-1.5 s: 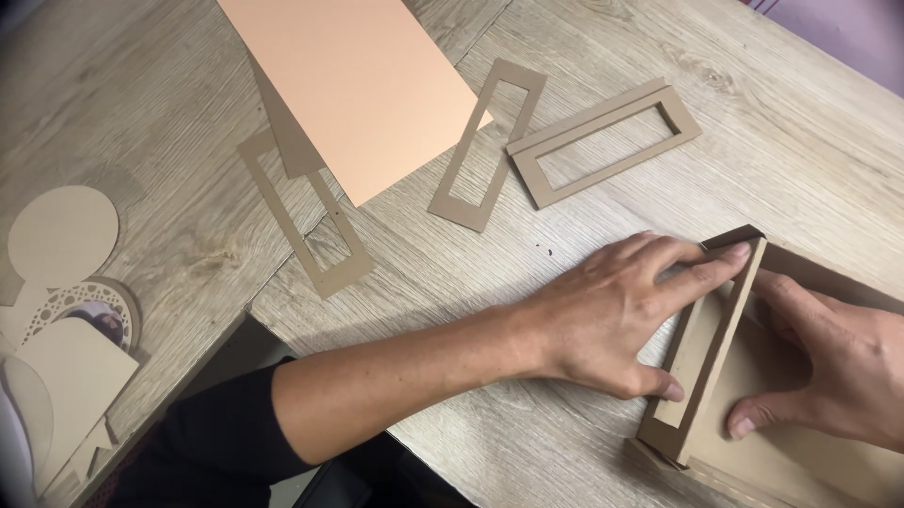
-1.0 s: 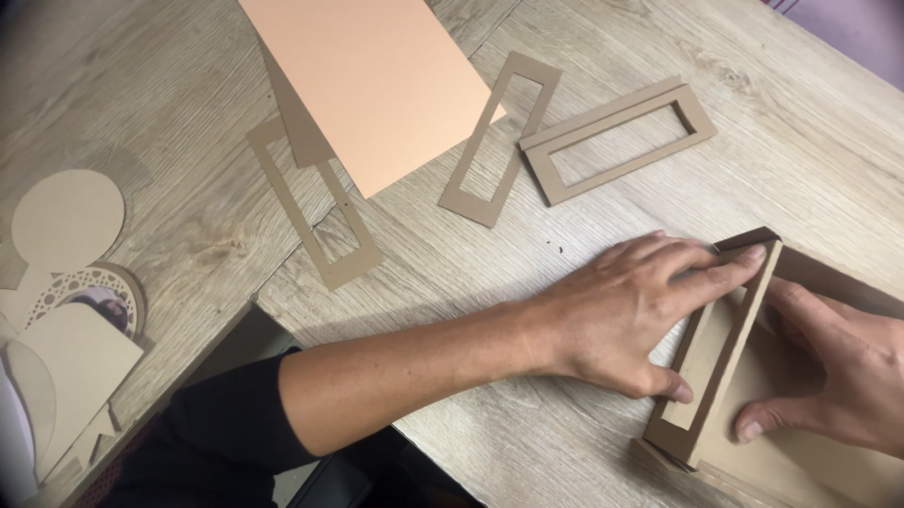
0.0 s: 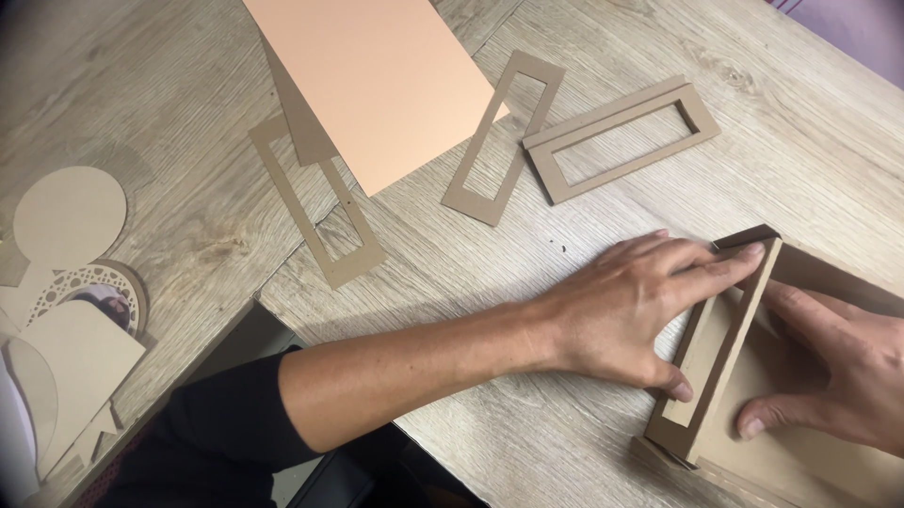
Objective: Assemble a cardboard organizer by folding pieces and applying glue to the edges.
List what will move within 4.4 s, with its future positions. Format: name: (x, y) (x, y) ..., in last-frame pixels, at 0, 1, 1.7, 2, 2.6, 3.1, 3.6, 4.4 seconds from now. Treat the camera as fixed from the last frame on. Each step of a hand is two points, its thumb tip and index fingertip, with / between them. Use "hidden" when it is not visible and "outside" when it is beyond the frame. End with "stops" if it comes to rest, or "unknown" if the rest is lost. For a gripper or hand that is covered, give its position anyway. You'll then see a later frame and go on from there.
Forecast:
cardboard organizer tray: (816, 388) (817, 384) (814, 379) (820, 387) (834, 374) (845, 387) (849, 398) outside
left hand: (688, 410)/(757, 249) (686, 404)/(760, 248) (678, 370)/(763, 241) (712, 405)/(765, 256) (720, 420)/(764, 251) (721, 419)/(773, 252) (721, 425)/(777, 258) (759, 426)/(808, 250)
right hand: (739, 433)/(745, 267) (739, 433)/(746, 266) (745, 431)/(749, 261) (747, 434)/(740, 296) (745, 477)/(713, 445) (741, 439)/(730, 314) (738, 436)/(753, 267) (770, 438)/(708, 409)

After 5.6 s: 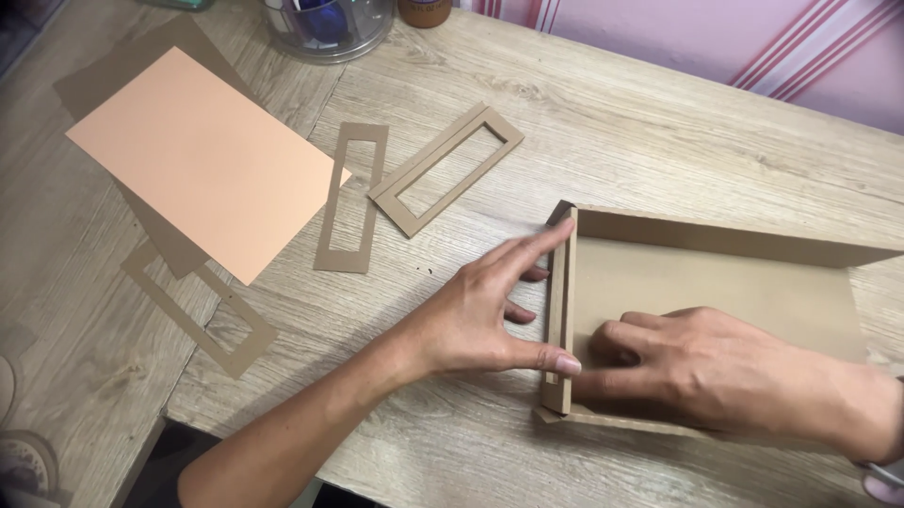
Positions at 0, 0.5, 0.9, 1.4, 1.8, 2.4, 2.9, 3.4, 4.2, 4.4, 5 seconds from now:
cardboard organizer tray: (709, 317) (714, 355) (715, 308) (711, 270) (721, 267) (705, 254) (707, 259) (706, 260) (675, 266) (673, 259) (652, 261)
left hand: (573, 374)/(572, 218) (589, 422)/(585, 369) (661, 442)/(633, 417) (707, 446)/(702, 420) (704, 431)/(737, 413) (710, 426)/(740, 432) (677, 420)/(739, 401) (662, 444)/(714, 390) (719, 471)/(759, 348) (784, 458)/(843, 350) (795, 414)/(820, 384)
right hand: (622, 397)/(570, 386) (587, 462)/(615, 439) (666, 480)/(691, 441) (691, 456)/(740, 427) (695, 449)/(768, 420) (688, 445)/(743, 379) (689, 477)/(769, 394) (690, 468)/(765, 398) (818, 439)/(845, 388) (812, 425)/(843, 364) outside

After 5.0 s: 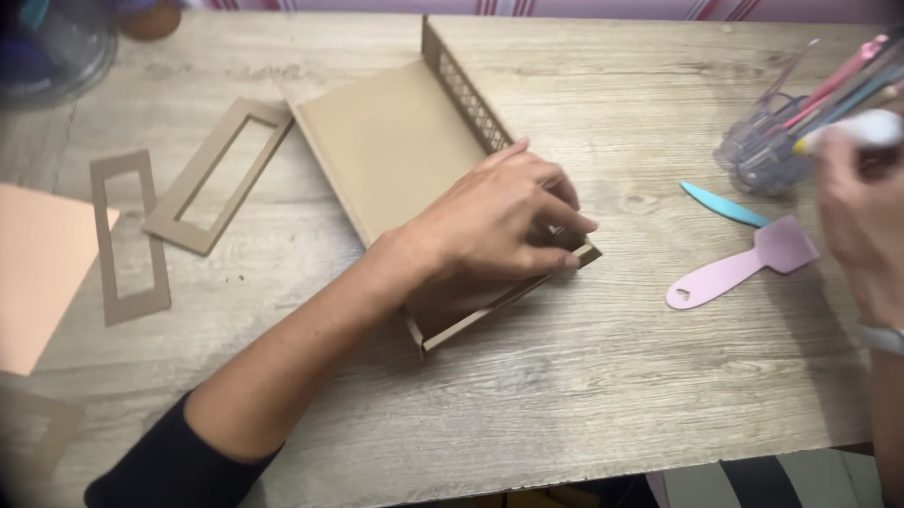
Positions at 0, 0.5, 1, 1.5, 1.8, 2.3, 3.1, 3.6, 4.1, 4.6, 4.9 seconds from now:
small white glue bottle with yellow tip: (855, 134) (598, 308) (592, 306) (592, 303) (594, 304) (598, 305) (610, 299) (617, 298) (609, 297) (607, 302) (602, 302)
right hand: (835, 141)/(840, 160) (597, 341)/(609, 313) (592, 331)/(603, 305) (594, 332)/(605, 306) (596, 332)/(608, 307) (599, 335)/(614, 309) (602, 332)/(622, 305) (608, 331)/(628, 303) (605, 329)/(621, 305) (600, 335)/(614, 307) (599, 337)/(608, 307)

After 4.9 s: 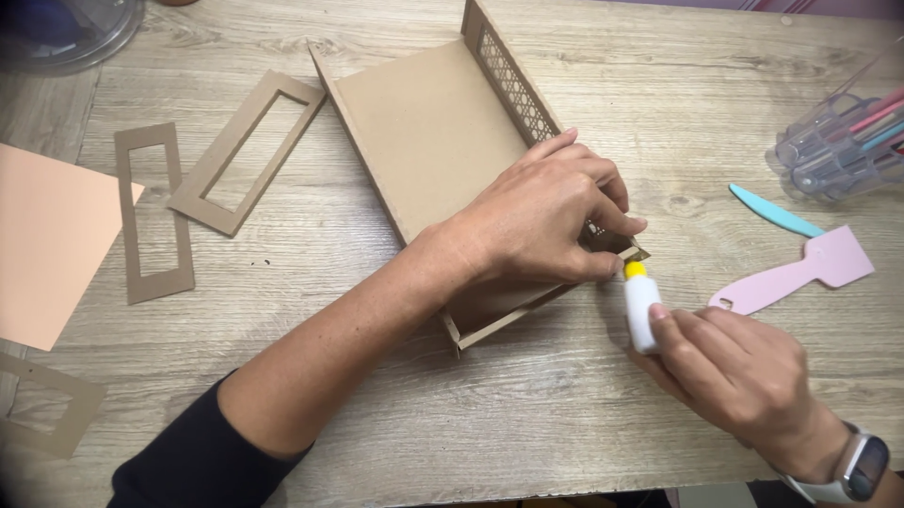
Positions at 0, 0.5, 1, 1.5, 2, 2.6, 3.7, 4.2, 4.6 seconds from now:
cardboard organizer tray: (458, 165) (457, 165) (471, 168) (471, 172) (475, 168) (477, 155) (471, 85) stops
small white glue bottle with yellow tip: (644, 308) (696, 317) (872, 153) (851, 160) stops
left hand: (620, 267)/(639, 240) (621, 267)/(642, 238) (626, 268)/(643, 238) (628, 268)/(649, 238) (622, 266)/(646, 235) (595, 281)/(601, 250) (560, 208)/(578, 167) (558, 207)/(581, 164) (562, 196)/(572, 178)
right hand: (637, 343)/(650, 313) (699, 333)/(727, 300) (853, 151)/outside (647, 252)/(639, 247) (630, 262)/(632, 255) (604, 265)/(616, 265) (563, 212)/(570, 203) (561, 212)/(567, 203) (568, 214)/(570, 207)

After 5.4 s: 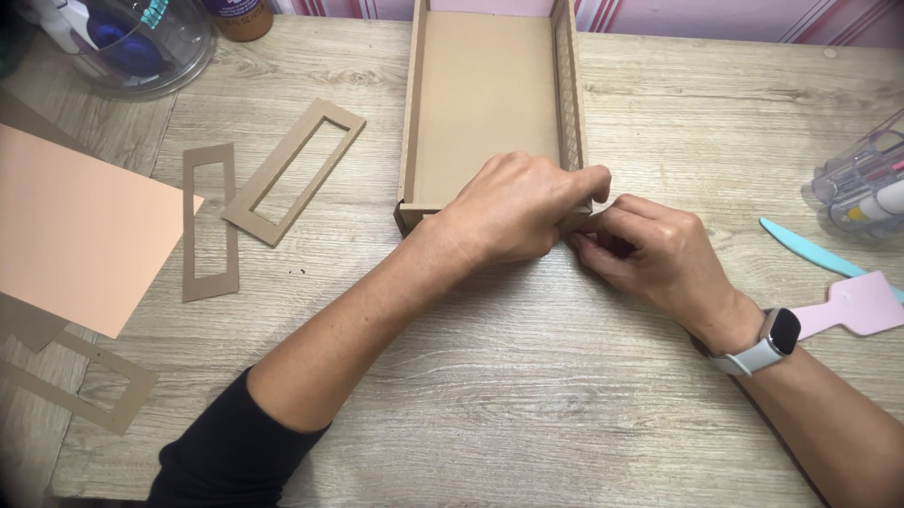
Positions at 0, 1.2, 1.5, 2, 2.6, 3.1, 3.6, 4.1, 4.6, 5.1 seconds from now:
left hand: (557, 222)/(593, 193) (566, 222)/(573, 199) (570, 221)/(573, 210) (575, 215)/(571, 218) (574, 215)/(578, 191) (582, 205)/(578, 186) (578, 218)/(563, 213) (576, 219)/(572, 215) (574, 215)/(572, 220) (576, 210)/(575, 214)
right hand: (569, 239)/(580, 235) (585, 228)/(601, 237) (581, 228)/(598, 239) (581, 227)/(596, 239) (597, 216)/(583, 210) (616, 213)/(580, 201) (601, 222)/(599, 209) (589, 223)/(585, 218) (583, 229)/(587, 226) (576, 237)/(592, 239)

